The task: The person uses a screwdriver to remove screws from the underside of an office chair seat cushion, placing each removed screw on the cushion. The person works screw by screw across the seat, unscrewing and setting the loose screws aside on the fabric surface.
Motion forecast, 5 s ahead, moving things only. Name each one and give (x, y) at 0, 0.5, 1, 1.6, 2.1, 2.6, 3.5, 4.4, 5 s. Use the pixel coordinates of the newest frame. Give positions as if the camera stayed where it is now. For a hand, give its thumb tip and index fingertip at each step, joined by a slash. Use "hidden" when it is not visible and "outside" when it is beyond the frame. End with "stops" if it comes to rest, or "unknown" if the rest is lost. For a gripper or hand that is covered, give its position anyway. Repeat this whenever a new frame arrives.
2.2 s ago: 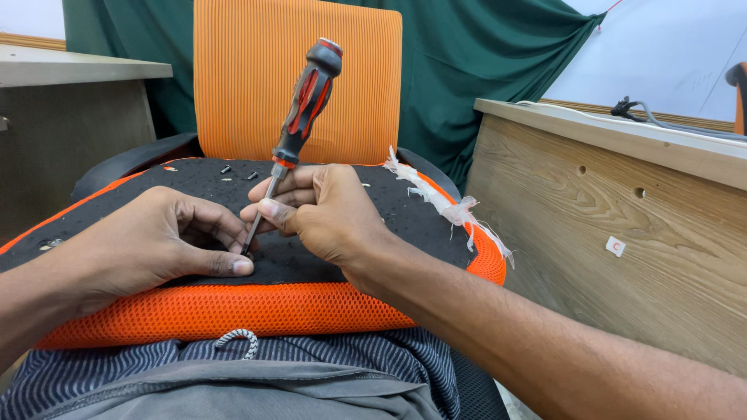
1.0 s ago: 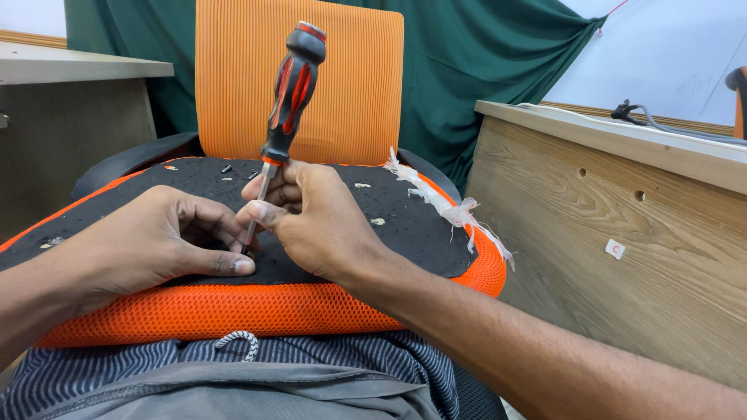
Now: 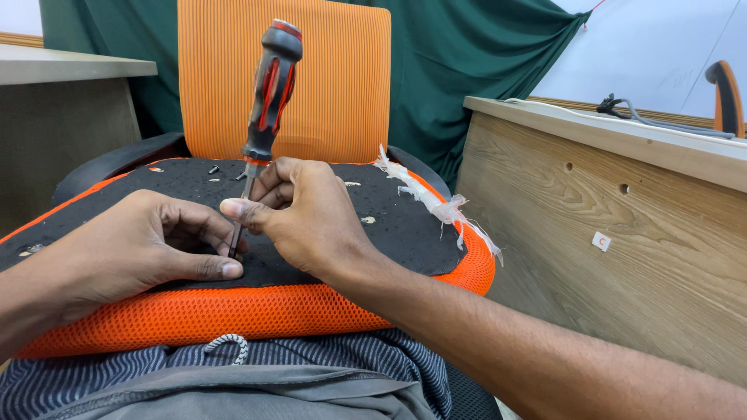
red and black screwdriver: (259, 145) (245, 143) (262, 146) (248, 144) (250, 143) (244, 149) (233, 150) (269, 159) (263, 153)
right hand: (237, 211)/(258, 211) (224, 204)/(239, 200) (235, 201)/(235, 196) (228, 208)/(229, 206) (236, 198)/(228, 196) (225, 199)/(223, 204) (225, 207)/(219, 203) (229, 205)/(246, 211) (224, 207)/(242, 204)

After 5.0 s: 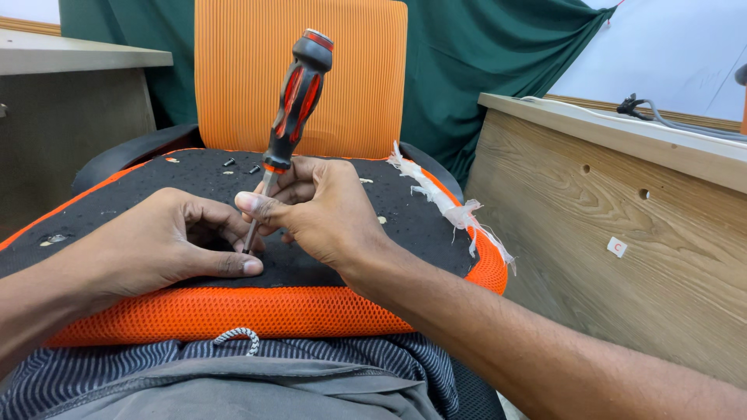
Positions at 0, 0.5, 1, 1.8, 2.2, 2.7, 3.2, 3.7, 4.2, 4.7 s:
red and black screwdriver: (280, 148) (266, 145) (280, 148) (278, 149) (274, 148) (263, 155) (264, 154) (272, 151) (275, 155) (282, 153)
left hand: (261, 268)/(257, 256) (262, 270)/(253, 261) (263, 266)/(256, 254) (256, 269)/(252, 260) (252, 267)/(241, 266) (260, 278)/(246, 276) (264, 278)/(253, 275) (260, 277)/(235, 268) (261, 278)/(234, 271) (257, 275)/(236, 263)
right hand: (242, 201)/(258, 199) (229, 198)/(258, 199) (237, 198)/(263, 197) (236, 197)/(261, 198) (247, 191)/(252, 195) (248, 204)/(247, 195) (244, 204)/(259, 202) (248, 200)/(248, 212) (249, 206)/(246, 213) (247, 200)/(256, 212)

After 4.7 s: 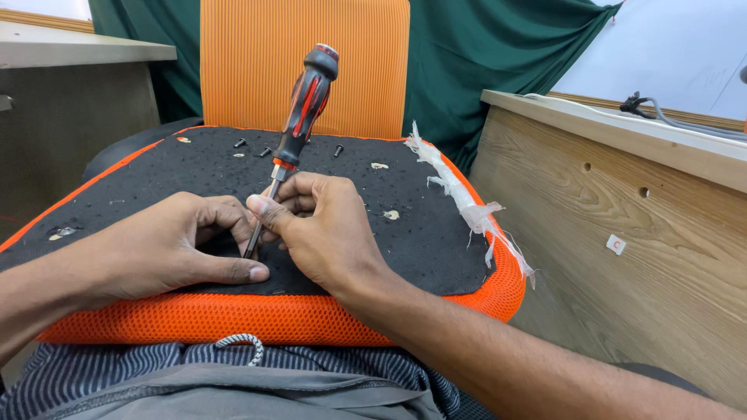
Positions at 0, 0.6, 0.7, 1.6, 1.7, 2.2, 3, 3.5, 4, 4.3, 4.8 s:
red and black screwdriver: (288, 153) (299, 152) (300, 150) (269, 141) (273, 143) (281, 145) (277, 149) (279, 148) (290, 148) (271, 145) (277, 147)
left hand: (261, 277)/(239, 265) (264, 270)/(241, 264) (263, 269)/(246, 263) (253, 264)/(241, 258) (260, 264)/(241, 260) (264, 264)/(250, 260) (255, 267)/(243, 262) (259, 265)/(253, 256) (261, 264)/(251, 253) (263, 266)/(262, 256) (258, 263)/(245, 261)
right hand: (252, 201)/(261, 213) (268, 200)/(265, 196) (262, 199)/(263, 198) (247, 213)/(257, 209) (246, 210)/(251, 210) (253, 210)/(249, 210) (250, 217)/(250, 218) (252, 211)/(251, 214) (263, 206)/(248, 211) (248, 213)/(251, 220) (250, 218)/(244, 221)

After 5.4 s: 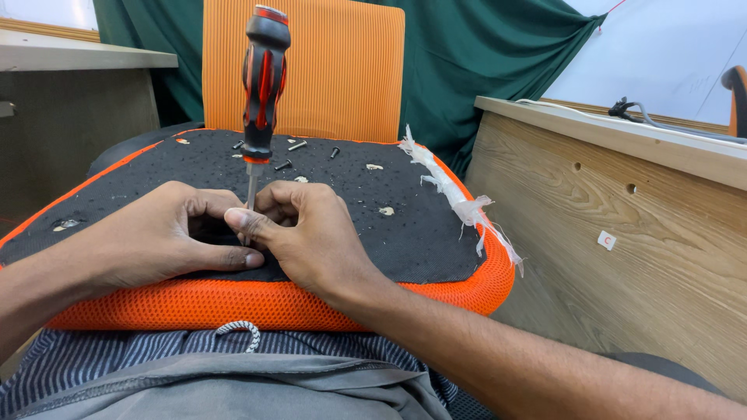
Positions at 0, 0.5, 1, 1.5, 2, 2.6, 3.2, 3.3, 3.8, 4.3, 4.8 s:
red and black screwdriver: (257, 142) (273, 147) (270, 147) (273, 145) (280, 148) (272, 148) (273, 149) (263, 147) (276, 147) (265, 147) (257, 143)
left hand: (256, 261)/(254, 250) (258, 263)/(243, 259) (258, 263)/(238, 262) (255, 249)/(235, 255) (258, 246)/(258, 243) (252, 246)/(232, 241) (254, 246)/(248, 248) (256, 244)/(245, 247) (254, 222)/(251, 241) (233, 195)/(243, 222) (234, 221)/(251, 219)
right hand: (237, 218)/(251, 232) (250, 205)/(251, 223) (246, 205)/(246, 213) (249, 201)/(240, 209) (259, 195)/(243, 202) (251, 203)/(237, 206) (248, 205)/(242, 210) (244, 206)/(237, 211) (251, 202)/(245, 200) (249, 203)/(236, 196) (238, 202)/(234, 196)

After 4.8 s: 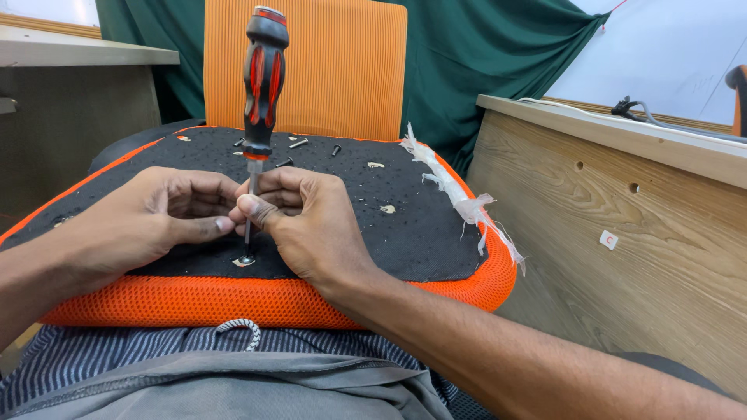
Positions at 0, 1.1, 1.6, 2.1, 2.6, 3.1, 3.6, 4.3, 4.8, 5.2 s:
red and black screwdriver: (257, 140) (267, 141) (282, 140) (270, 138) (267, 137) (263, 136) (388, 74) (407, 136) (400, 167) (386, 176)
left hand: (234, 218)/(251, 216) (249, 235)/(253, 232) (249, 236)/(255, 233) (259, 233)/(261, 225) (254, 231)/(263, 225) (249, 233)/(259, 232) (231, 207)/(241, 207) (248, 209)/(248, 189) (260, 184)/(267, 157) (294, 181)/(300, 165)
right hand: (238, 199)/(234, 193) (262, 137)/(255, 123) (262, 134)/(280, 126) (258, 129)/(249, 118) (247, 129)/(245, 120) (254, 144)/(252, 132) (385, 60)/(375, 65) (398, 130)/(407, 137) (391, 154)/(393, 171) (380, 162)/(383, 180)

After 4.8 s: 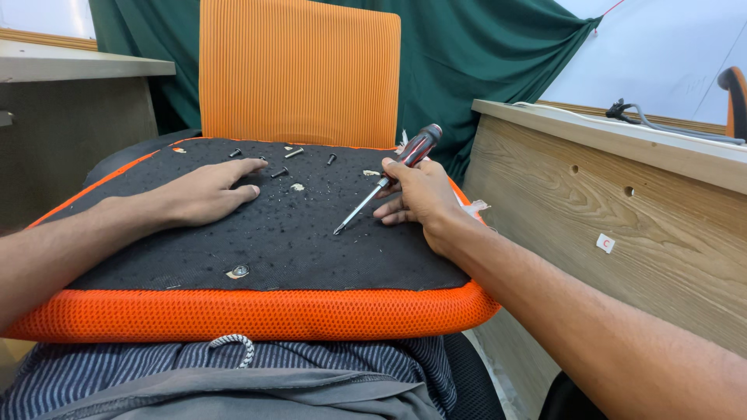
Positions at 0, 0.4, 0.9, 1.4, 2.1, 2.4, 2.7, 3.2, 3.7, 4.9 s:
red and black screwdriver: (394, 171) (381, 181) (379, 187) (393, 176) (410, 169) (441, 155) (448, 156) (445, 157) (443, 156) (437, 132)
dark metal screw: (279, 173) hidden hidden hidden (311, 194) (339, 199) (374, 206) (377, 207) (380, 208) (391, 211)
left hand: (255, 190)/(262, 163) (290, 186)/(295, 171) (289, 177)/(285, 164) (287, 189)/(266, 180) (303, 193)/(307, 171) (349, 198)/(348, 197) (377, 217)/(380, 203) (386, 208)/(394, 192) (375, 203)/(379, 195) (385, 216)/(387, 211)
right hand: (385, 159)/(388, 176) (374, 167)/(378, 185) (370, 172)/(372, 193) (388, 161)/(391, 180) (407, 155)/(404, 175) (445, 140)/(443, 158) (454, 142)/(451, 160) (451, 143)/(446, 160) (449, 140)/(448, 159) (427, 110)/(440, 120)

